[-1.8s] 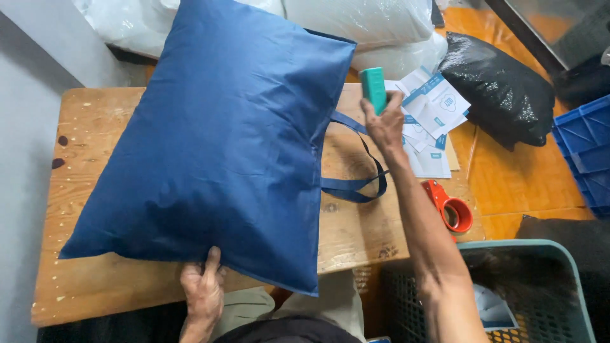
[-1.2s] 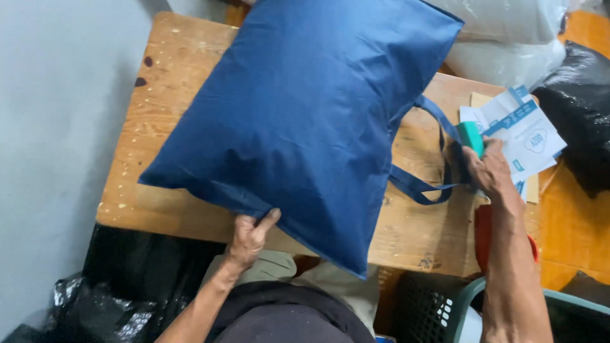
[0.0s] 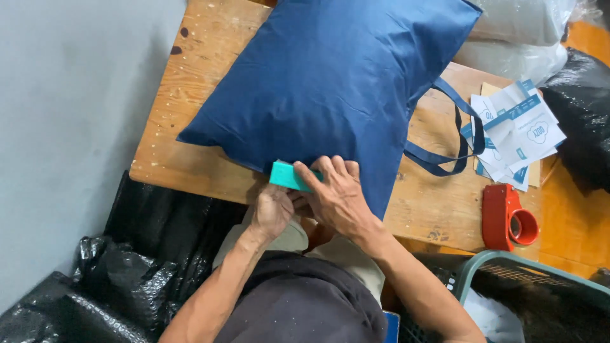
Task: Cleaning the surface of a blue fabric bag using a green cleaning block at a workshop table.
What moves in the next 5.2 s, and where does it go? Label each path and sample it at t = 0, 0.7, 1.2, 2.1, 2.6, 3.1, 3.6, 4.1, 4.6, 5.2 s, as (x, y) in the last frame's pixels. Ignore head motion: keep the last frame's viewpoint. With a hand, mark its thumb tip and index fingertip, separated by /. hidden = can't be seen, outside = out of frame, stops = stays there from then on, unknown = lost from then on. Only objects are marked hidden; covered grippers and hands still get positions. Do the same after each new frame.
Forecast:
blue fabric bag with handles: (329, 81) (326, 90) (327, 88) (328, 86) (332, 75) (327, 87) (317, 76) (321, 71) (319, 69) (328, 75)
green cleaning brush block: (294, 176) (346, 230) (358, 224) (341, 222) (224, 169) (279, 186) (248, 169) (209, 143) (209, 162) (232, 161)
left hand: (288, 168)/(288, 190) (300, 166)/(317, 176) (335, 194)/(346, 209) (318, 202)/(313, 206) (301, 202)/(299, 198) (247, 156)/(251, 162) (241, 160)/(242, 155) (266, 169)/(263, 170) (271, 168)/(269, 170) (188, 171)/(208, 149)
right hand: (301, 186)/(294, 165) (359, 231)/(347, 225) (368, 235)/(361, 216) (350, 232)/(346, 210) (231, 175)/(223, 163) (281, 203)/(275, 182) (255, 184)/(242, 160) (212, 149)/(202, 150) (206, 158)/(206, 158) (240, 160)/(234, 154)

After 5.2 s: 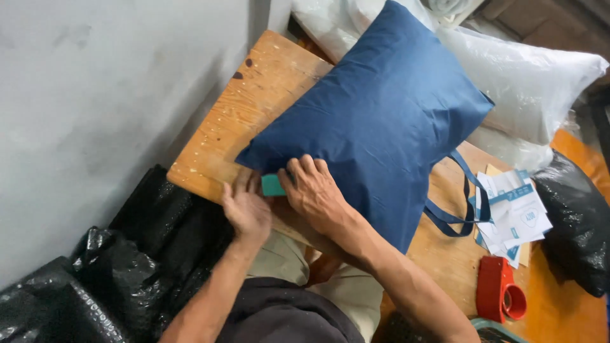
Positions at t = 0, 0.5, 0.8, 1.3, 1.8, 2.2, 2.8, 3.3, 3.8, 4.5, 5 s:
blue fabric bag with handles: (374, 129) (380, 141) (356, 153) (351, 98) (347, 96) (344, 111) (353, 121) (345, 128) (340, 130) (344, 119) (342, 116)
green cleaning brush block: (280, 184) (343, 175) (385, 161) (422, 95) (406, 144) (357, 153) (328, 197) (364, 264) (357, 251) (305, 206) (289, 197)
left hand: (227, 184)/(248, 167) (266, 182)/(263, 176) (272, 269)/(259, 267) (392, 255)/(390, 221) (238, 51)/(225, 43) (287, 174)/(273, 159) (305, 196)/(303, 196) (300, 202)/(289, 211) (320, 209)/(307, 225) (309, 215)/(305, 217) (317, 214)/(314, 220)
right hand: (288, 185)/(283, 178) (340, 196)/(357, 165) (378, 177)/(401, 158) (410, 114)/(439, 92) (397, 158)/(421, 139) (349, 170)/(368, 149) (327, 214)/(326, 191) (391, 288)/(353, 259) (371, 260)/(349, 247) (308, 222)/(300, 199) (294, 210)/(287, 196)

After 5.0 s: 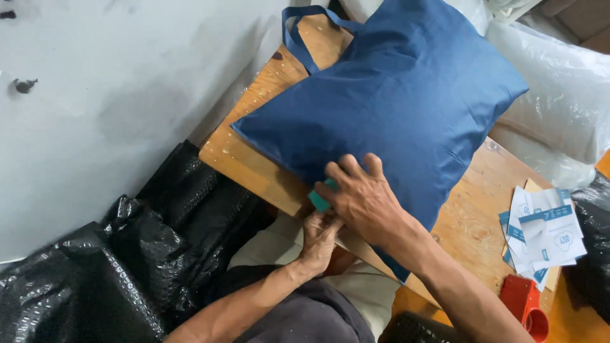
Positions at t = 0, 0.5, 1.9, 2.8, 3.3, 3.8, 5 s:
blue fabric bag with handles: (391, 114) (404, 110) (409, 131) (413, 134) (417, 130) (411, 134) (423, 141)
green cleaning brush block: (326, 194) (273, 154) (269, 174) (291, 176) (304, 189) (324, 207) (379, 217)
left hand: (350, 214)/(346, 219) (337, 203)/(333, 195) (247, 144)/(252, 148) (270, 158)/(278, 163) (266, 156)/(272, 165) (297, 170)/(299, 179) (339, 188)/(342, 197)
right hand: (329, 208)/(325, 193) (279, 164)/(270, 146) (270, 192)/(264, 171) (294, 193)/(290, 171) (311, 204)/(304, 185) (329, 221)/(327, 203) (380, 230)/(383, 212)

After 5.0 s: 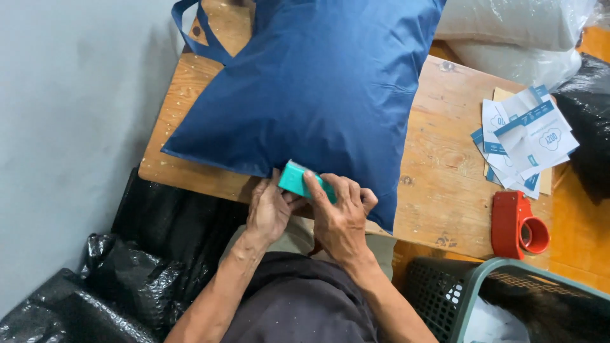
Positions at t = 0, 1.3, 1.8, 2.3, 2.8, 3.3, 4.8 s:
blue fabric bag with handles: (315, 91) (346, 83) (363, 73) (331, 69) (325, 69) (343, 56) (332, 83)
green cleaning brush block: (307, 183) (376, 215) (382, 197) (389, 66) (375, 187) (413, 134) (413, 93)
left hand: (277, 166)/(286, 173) (353, 195)/(352, 211) (355, 205)/(353, 184) (346, 202)/(341, 186) (237, 160)/(242, 159) (327, 205)/(322, 204) (226, 137)/(207, 139)
right hand: (314, 195)/(308, 177) (378, 230)/(380, 207) (377, 209)/(387, 188) (385, 85)/(402, 52) (372, 205)/(387, 169) (404, 151)/(440, 117) (405, 108)/(431, 82)

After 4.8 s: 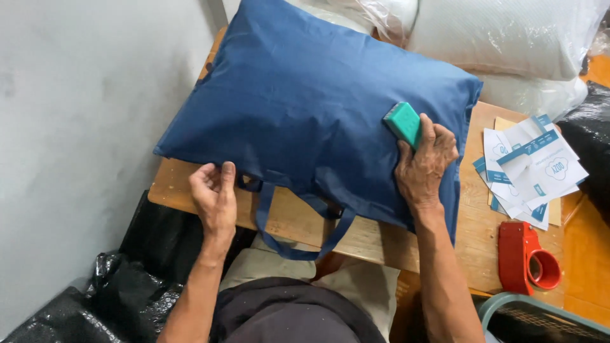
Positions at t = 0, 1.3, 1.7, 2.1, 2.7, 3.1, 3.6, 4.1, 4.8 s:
blue fabric bag with handles: (324, 119) (320, 127) (323, 128) (311, 134) (316, 132) (317, 141) (317, 143) (324, 139) (345, 138)
green cleaning brush block: (406, 126) (342, 172) (273, 184) (271, 251) (279, 263) (262, 220) (297, 279) (324, 295) (355, 259)
left hand: (228, 165)/(211, 167) (268, 199)/(265, 202) (273, 215)/(276, 197) (230, 203)/(271, 191) (261, 218)/(278, 202) (278, 249)/(295, 222) (245, 232)/(283, 207) (289, 249)/(290, 211) (286, 267)/(301, 230)
right hand: (399, 139)/(423, 115) (334, 186)/(353, 163) (273, 203)/(276, 169) (273, 270)/(267, 238) (285, 285)/(278, 246) (261, 242)/(265, 199) (296, 299)/(291, 266) (324, 314)/(321, 280) (351, 276)/(369, 252)

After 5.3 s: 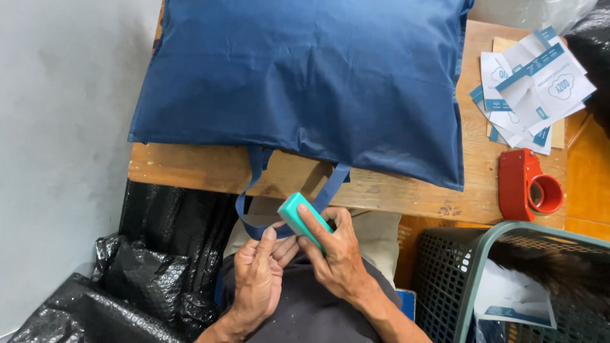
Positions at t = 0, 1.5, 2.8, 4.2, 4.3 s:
blue fabric bag with handles: (305, 71) (317, 58) (308, 54) stops
green cleaning brush block: (305, 220) (416, 122) (361, 145) (297, 81) (304, 79)
left hand: (270, 232)/(284, 224) (333, 28)/(325, 34) (320, 0)/outside outside outside
right hand: (305, 237)/(304, 208) (412, 135)/(431, 109) (367, 164)/(363, 127) (294, 109)/(299, 60) (301, 106)/(307, 59)

